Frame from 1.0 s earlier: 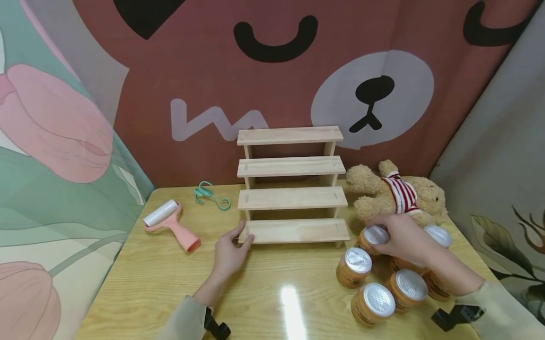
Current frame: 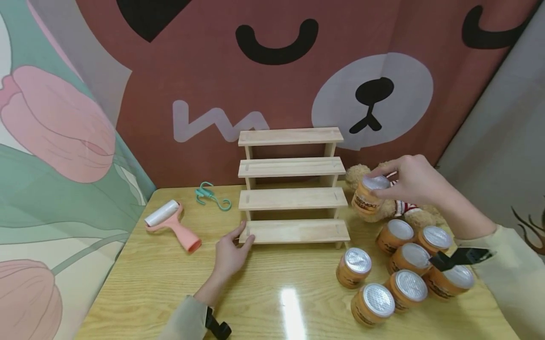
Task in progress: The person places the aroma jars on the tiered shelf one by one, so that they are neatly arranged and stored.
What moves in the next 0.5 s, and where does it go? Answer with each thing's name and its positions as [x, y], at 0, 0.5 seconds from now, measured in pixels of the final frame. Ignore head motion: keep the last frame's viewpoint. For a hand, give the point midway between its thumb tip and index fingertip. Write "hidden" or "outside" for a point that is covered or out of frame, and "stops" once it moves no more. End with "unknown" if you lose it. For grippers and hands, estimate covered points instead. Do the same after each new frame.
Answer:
orange aroma jar with silver lid: [370, 194] [349, 163]
right hand: [373, 185] [352, 152]

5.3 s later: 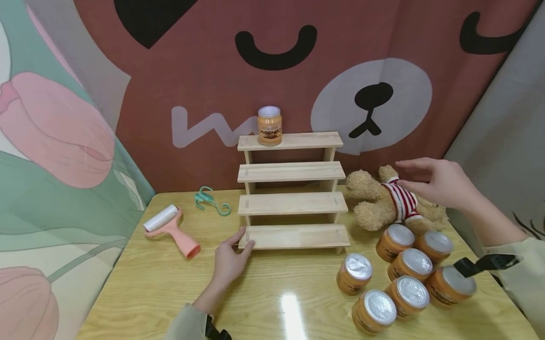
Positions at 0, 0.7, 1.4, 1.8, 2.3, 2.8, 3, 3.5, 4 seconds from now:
orange aroma jar with silver lid: [395, 243] [395, 243] [394, 242] [394, 242] [401, 231] [403, 198] [401, 188] [385, 164] [365, 142]
right hand: [401, 174] [402, 209] [394, 234] [394, 235] [402, 222] [406, 187] [401, 177] [385, 151] [366, 128]

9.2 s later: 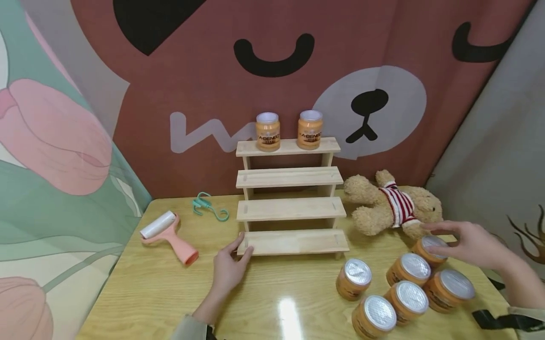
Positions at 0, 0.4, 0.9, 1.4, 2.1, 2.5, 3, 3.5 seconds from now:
orange aroma jar with silver lid: [429, 251] [431, 252] [429, 246] [414, 212] [362, 178] [334, 170] [305, 161] [283, 161]
right hand: [425, 239] [427, 248] [429, 240] [421, 206] [365, 169] [336, 158] [303, 149] [279, 150]

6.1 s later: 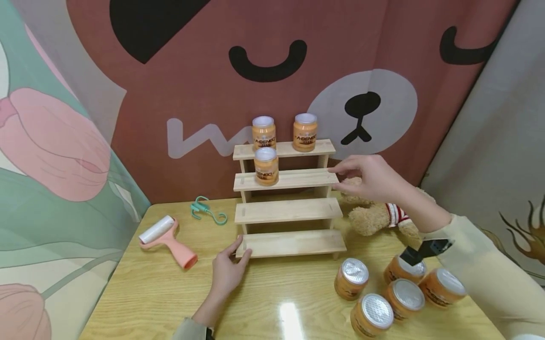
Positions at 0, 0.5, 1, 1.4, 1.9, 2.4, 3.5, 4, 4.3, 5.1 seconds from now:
orange aroma jar with silver lid: [351, 279] [351, 279] [351, 279] [351, 279] [350, 277] [352, 253] [328, 165] [317, 163] [312, 164] [308, 164]
right hand: [334, 180] [350, 224] [348, 250] [346, 265] [345, 273] [349, 248] [328, 156] [314, 151] [310, 152] [303, 154]

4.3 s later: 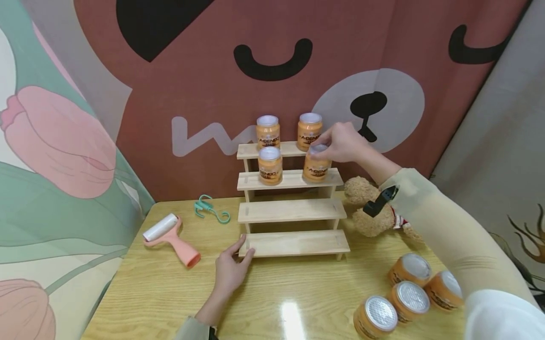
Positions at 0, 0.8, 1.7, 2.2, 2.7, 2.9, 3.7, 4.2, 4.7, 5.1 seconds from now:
orange aroma jar with silver lid: [410, 271] [410, 271] [410, 271] [410, 271] [410, 271] [410, 271] [401, 260] [380, 227] [350, 209] [326, 199]
right hand: [314, 152] [307, 154] [371, 169] [393, 206] [400, 250] [402, 260] [403, 255] [384, 220] [356, 202] [329, 192]

